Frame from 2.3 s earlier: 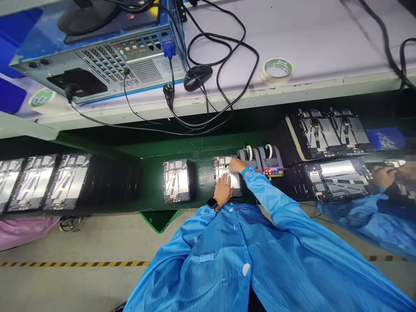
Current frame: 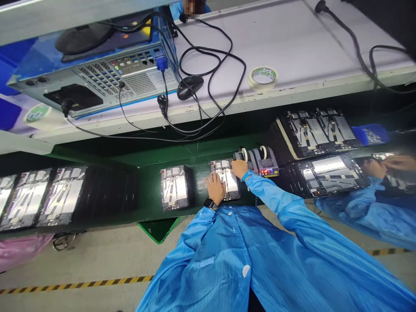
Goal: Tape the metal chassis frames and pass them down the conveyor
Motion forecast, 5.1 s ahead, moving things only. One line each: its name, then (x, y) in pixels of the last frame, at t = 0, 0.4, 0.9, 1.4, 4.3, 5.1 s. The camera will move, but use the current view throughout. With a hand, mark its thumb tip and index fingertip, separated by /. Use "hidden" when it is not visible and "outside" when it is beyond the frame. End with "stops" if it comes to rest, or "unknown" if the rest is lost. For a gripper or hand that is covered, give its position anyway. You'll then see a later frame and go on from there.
short white tape strip: hidden (268, 183) (267, 180) (275, 181) (239, 171) (232, 165)
left hand: (224, 182)/(219, 173) (222, 181)/(219, 172) (223, 180)/(217, 172) (222, 181)/(217, 172) (214, 168)/(212, 165) (221, 171)/(220, 168)
right hand: (232, 171)/(234, 167) (268, 181)/(269, 187) (266, 178)/(267, 181) (270, 180)/(274, 183) (238, 173)/(244, 162) (235, 167)/(235, 156)

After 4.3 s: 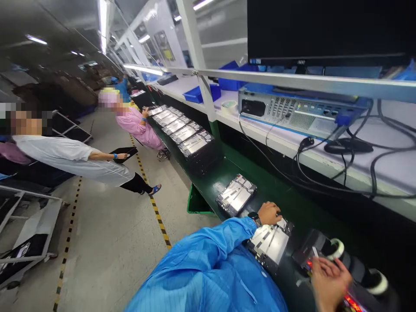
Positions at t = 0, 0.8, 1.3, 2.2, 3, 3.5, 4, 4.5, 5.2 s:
short white tape strip: (315, 253) (307, 237) (299, 211) (293, 211) hidden hidden hidden (287, 206) (298, 210)
short white tape strip: hidden hidden (292, 228) (286, 222) (283, 219) (284, 220) (284, 219) (284, 220) hidden
left hand: (282, 216)/(281, 211) (288, 227)/(288, 223) (285, 226)/(287, 228) (286, 226)/(284, 216) stops
right hand: (313, 254)/(332, 253) (310, 243)/(321, 234) (293, 228)/(301, 213) (293, 230)/(291, 212) (291, 229)/(288, 210) (290, 228)/(287, 211) (289, 228)/(287, 211) (286, 228)/(288, 210) (289, 229)/(299, 212)

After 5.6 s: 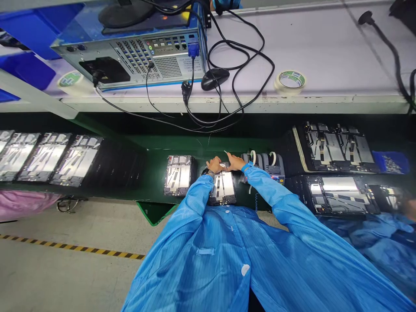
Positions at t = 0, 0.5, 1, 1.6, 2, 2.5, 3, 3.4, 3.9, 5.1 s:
short white tape strip: (226, 152) (227, 151) (206, 159) (207, 158) (209, 162) (211, 172) (211, 174) (211, 174) (211, 174) hidden
left hand: (226, 170)/(221, 163) (207, 163)/(205, 158) (208, 174)/(206, 172) (210, 172)/(208, 172) (210, 171)/(207, 171) (209, 172)/(204, 166) (209, 173)/(209, 168) stops
right hand: (226, 172)/(227, 154) (226, 167)/(228, 151) (215, 169)/(209, 159) (213, 169)/(208, 159) (214, 170)/(208, 162) (214, 177)/(211, 171) (213, 174)/(211, 172) (213, 172)/(212, 172) (215, 175)/(212, 175) (228, 180)/(229, 171)

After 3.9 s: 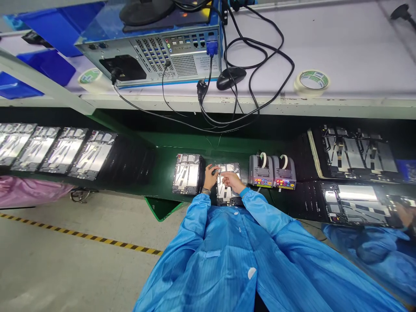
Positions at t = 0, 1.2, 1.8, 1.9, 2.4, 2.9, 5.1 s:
silver metal chassis frame: (228, 185) (229, 184) (219, 182) (211, 180) (185, 173) stops
left hand: (218, 171)/(219, 169) (219, 171)/(217, 167) (214, 188)/(206, 181) (202, 186)/(196, 179) (178, 173)/(175, 171) (178, 178)/(171, 175) (218, 176)/(217, 175)
right hand: (223, 175)/(220, 174) (236, 180)/(238, 171) (230, 192)/(232, 180) (221, 191)/(223, 178) (192, 184)/(197, 171) (241, 189)/(240, 190) (218, 171)/(220, 172)

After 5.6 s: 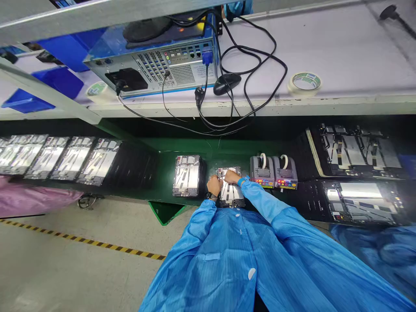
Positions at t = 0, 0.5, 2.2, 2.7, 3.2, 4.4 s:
left hand: (221, 179)/(219, 178) (219, 179)/(218, 179) (231, 193)/(230, 182) stops
right hand: (220, 175)/(223, 174) (229, 178)/(232, 179) unknown

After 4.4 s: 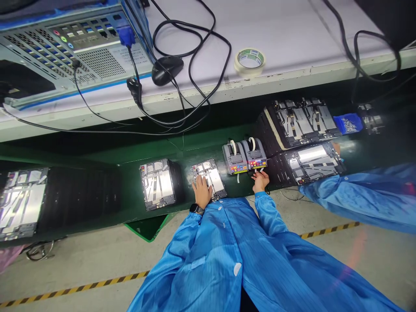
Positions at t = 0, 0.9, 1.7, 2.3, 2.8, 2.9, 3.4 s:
short white tape strip: (262, 171) (264, 173) (209, 149) (207, 151) (206, 154) (205, 154) (201, 153)
short white tape strip: (255, 172) (254, 175) (209, 164) stops
left hand: (210, 186)/(206, 177) (208, 186)/(206, 177) (210, 166)/(207, 164) stops
right hand: (257, 171)/(262, 171) (254, 175)/(262, 175) (216, 162)/(211, 151) (214, 162)/(209, 150) (215, 165)/(205, 155) (214, 165)/(205, 155) (212, 166)/(204, 153)

